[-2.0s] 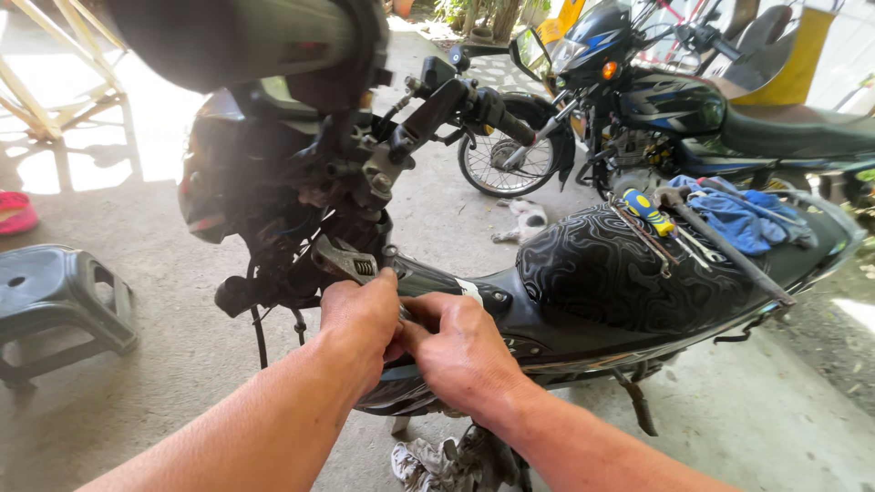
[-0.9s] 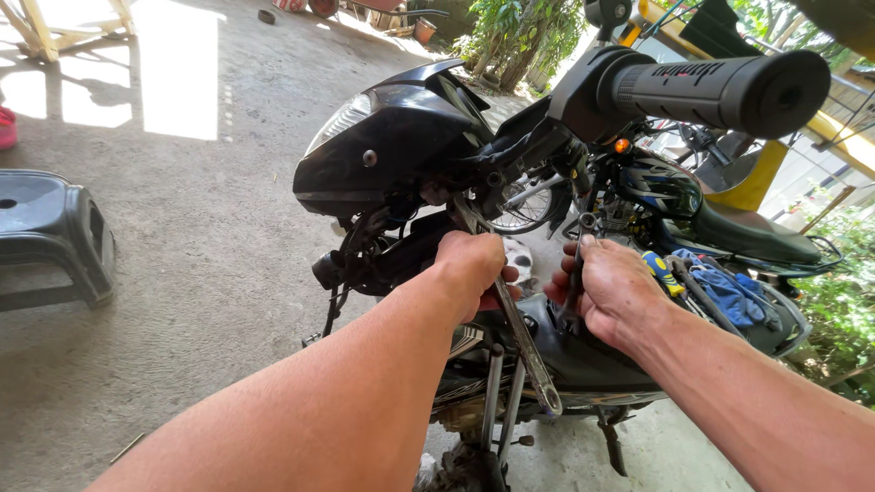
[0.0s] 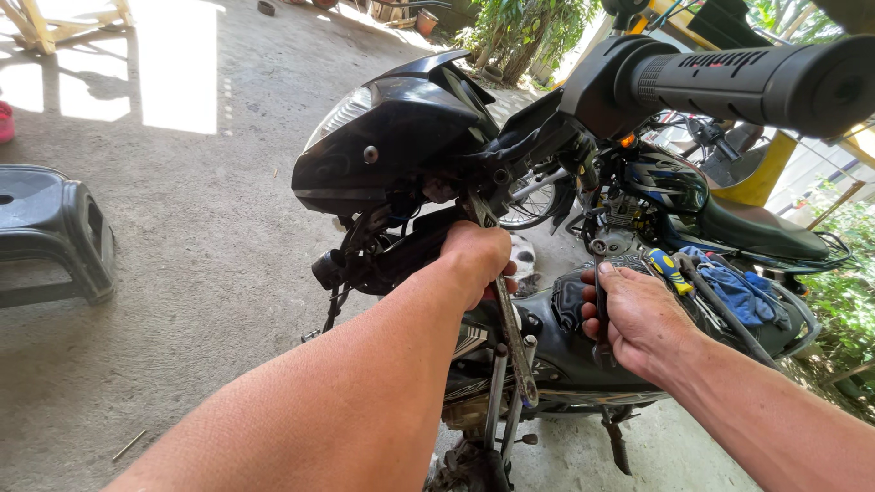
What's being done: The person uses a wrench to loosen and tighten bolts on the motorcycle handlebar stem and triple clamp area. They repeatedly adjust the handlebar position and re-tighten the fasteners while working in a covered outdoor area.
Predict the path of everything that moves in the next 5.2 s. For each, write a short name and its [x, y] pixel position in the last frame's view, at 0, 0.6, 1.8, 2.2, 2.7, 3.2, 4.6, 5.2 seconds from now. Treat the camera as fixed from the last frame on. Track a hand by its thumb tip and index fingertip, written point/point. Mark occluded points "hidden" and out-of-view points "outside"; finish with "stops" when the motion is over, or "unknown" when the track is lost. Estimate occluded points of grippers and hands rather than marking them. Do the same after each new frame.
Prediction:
large silver adjustable wrench: [505, 301] [499, 305] [509, 281] [520, 303] [523, 301] [523, 298] [454, 263] [519, 316]
dark ring spanner: [602, 303] [601, 306] [594, 311] [604, 323] [605, 330] [605, 331] [535, 340] [550, 345]
left hand: [496, 245]/[503, 248] [498, 236]/[499, 253] [500, 223]/[505, 235] [506, 212]/[498, 239] [498, 211]/[493, 235] [500, 210]/[493, 235] [479, 211]/[483, 220] [505, 222]/[484, 232]
right hand: [604, 265]/[585, 278] [602, 269]/[581, 283] [595, 280]/[576, 295] [605, 290]/[586, 303] [603, 296]/[585, 311] [600, 295]/[582, 310] [508, 295]/[505, 311] [509, 308]/[511, 321]

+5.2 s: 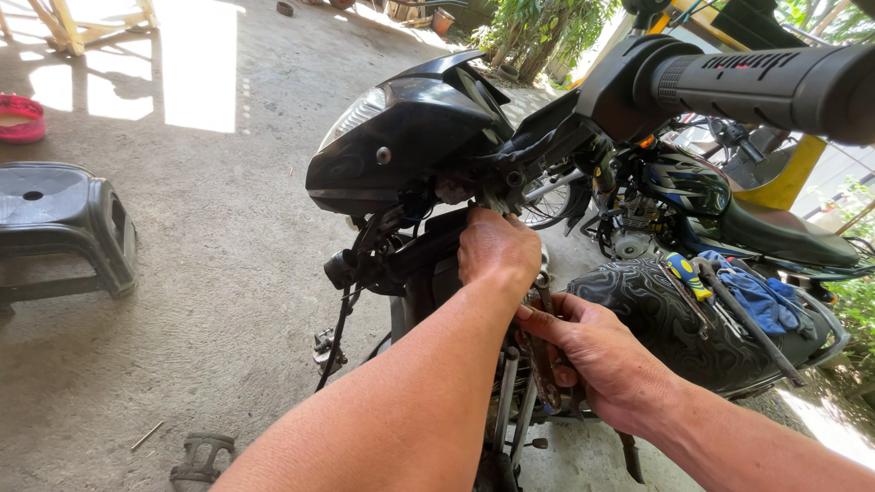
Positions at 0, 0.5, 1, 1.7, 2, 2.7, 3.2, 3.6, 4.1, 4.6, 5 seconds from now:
large silver adjustable wrench: [528, 312] [524, 312] [508, 298] [524, 312] [524, 312] [527, 312] [520, 306] [526, 307] [510, 307] stops
dark ring spanner: [559, 342] [554, 339] [537, 330] [554, 336] [556, 338] [554, 333] [549, 329] [554, 324] [542, 332] stops
left hand: [516, 217]/[494, 227] [515, 221]/[497, 227] [509, 221]/[500, 224] [517, 234]/[494, 227] [518, 236]/[490, 230] [512, 216]/[492, 230] [509, 226]/[496, 225] [514, 214]/[495, 224] [508, 227]/[491, 221] stops
right hand: [518, 303]/[520, 317] [514, 296]/[509, 308] [499, 284]/[494, 299] [513, 302]/[513, 314] [513, 305]/[512, 318] [512, 296]/[511, 315] [504, 292]/[503, 314] [517, 298]/[510, 312] [504, 296]/[501, 310] [514, 299]/[504, 309] [507, 300]/[503, 318]

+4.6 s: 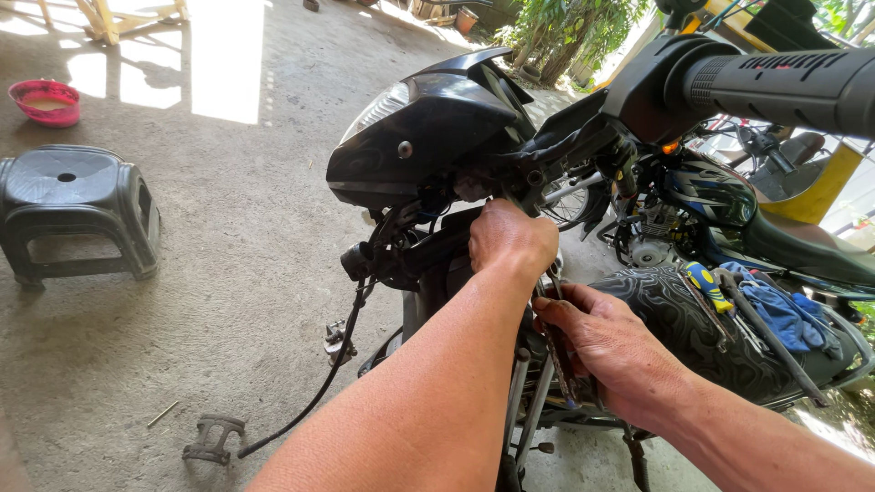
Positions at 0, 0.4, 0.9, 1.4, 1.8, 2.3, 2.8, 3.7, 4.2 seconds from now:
large silver adjustable wrench: [541, 309] [540, 305] [533, 304] [501, 281] [496, 272] [532, 300] [552, 300] [565, 301] [567, 276]
dark ring spanner: [570, 332] [567, 335] [567, 333] [552, 321] [568, 327] [568, 330] [594, 334] [615, 331] [609, 316]
left hand: [538, 231]/[523, 227] [537, 233]/[521, 223] [530, 230]/[520, 225] [513, 211]/[513, 221] [510, 204]/[516, 216] [527, 226]/[526, 233] [538, 232]/[524, 226] [539, 227]/[529, 230] [536, 212]/[532, 222]
right hand: [540, 301]/[528, 310] [532, 301]/[527, 319] [526, 295]/[525, 311] [519, 283]/[512, 294] [527, 280]/[519, 292] [537, 285]/[523, 316] [549, 306]/[543, 317] [556, 292]/[561, 326] [571, 259]/[569, 290]

